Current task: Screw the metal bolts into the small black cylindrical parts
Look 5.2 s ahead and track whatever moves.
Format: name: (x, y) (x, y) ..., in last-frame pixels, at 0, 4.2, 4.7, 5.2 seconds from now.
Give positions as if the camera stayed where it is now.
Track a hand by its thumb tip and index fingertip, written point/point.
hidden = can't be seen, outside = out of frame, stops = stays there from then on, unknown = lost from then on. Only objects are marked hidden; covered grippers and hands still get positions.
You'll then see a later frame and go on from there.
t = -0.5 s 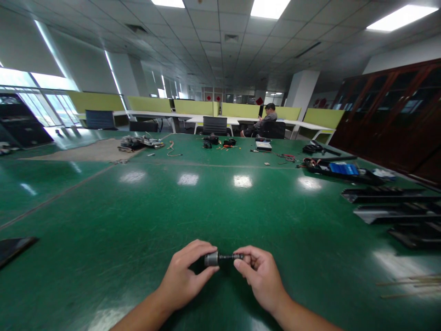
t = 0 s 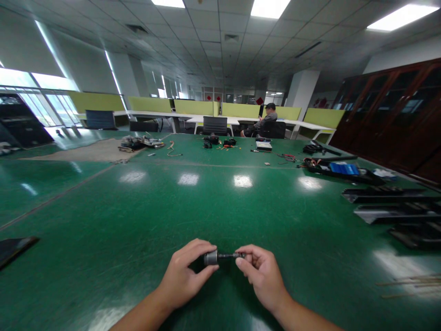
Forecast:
right hand: (238, 258)/(235, 256) (220, 314)/(212, 298) (219, 318)/(212, 300) (222, 307)/(216, 290)

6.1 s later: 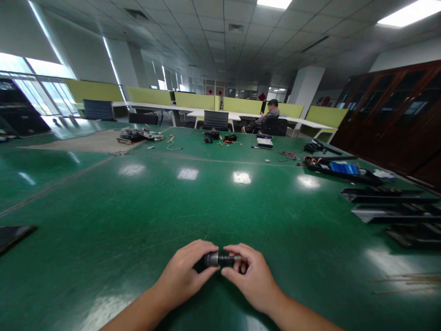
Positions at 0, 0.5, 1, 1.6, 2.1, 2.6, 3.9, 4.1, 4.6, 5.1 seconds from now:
right hand: (224, 272)/(223, 252) (225, 271)/(223, 259) (225, 269)/(223, 263) (226, 268)/(224, 263) (227, 267)/(224, 264) (227, 267)/(225, 263) (227, 265)/(226, 262) stops

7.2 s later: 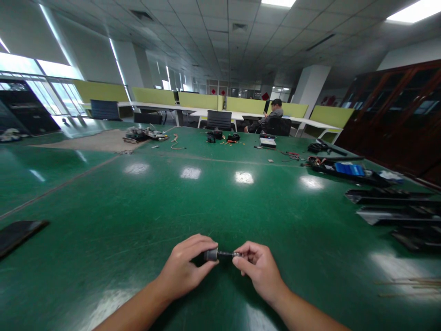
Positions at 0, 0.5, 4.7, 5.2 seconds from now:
right hand: (234, 258)/(235, 258) (235, 258)/(236, 258) (224, 297)/(218, 290) (223, 300)/(218, 292)

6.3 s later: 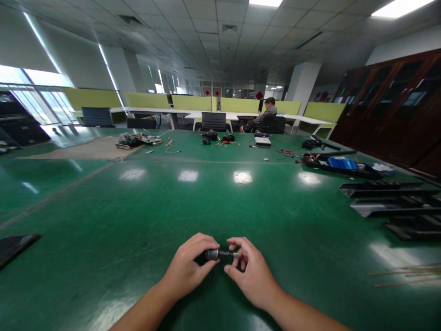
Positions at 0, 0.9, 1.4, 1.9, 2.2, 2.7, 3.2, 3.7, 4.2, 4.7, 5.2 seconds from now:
left hand: (215, 258)/(218, 249) (216, 262)/(222, 251) (218, 267)/(222, 253) (216, 265)/(220, 252) (215, 264)/(220, 251) (214, 264)/(219, 251) stops
right hand: (229, 269)/(228, 243) (224, 262)/(223, 260) (224, 263)/(223, 262) (225, 263)/(223, 262) (225, 262)/(223, 261) (224, 262)/(223, 261) (225, 261)/(223, 260) (225, 262)/(224, 261) (226, 261)/(226, 262) (227, 260)/(226, 261) (228, 257)/(227, 260)

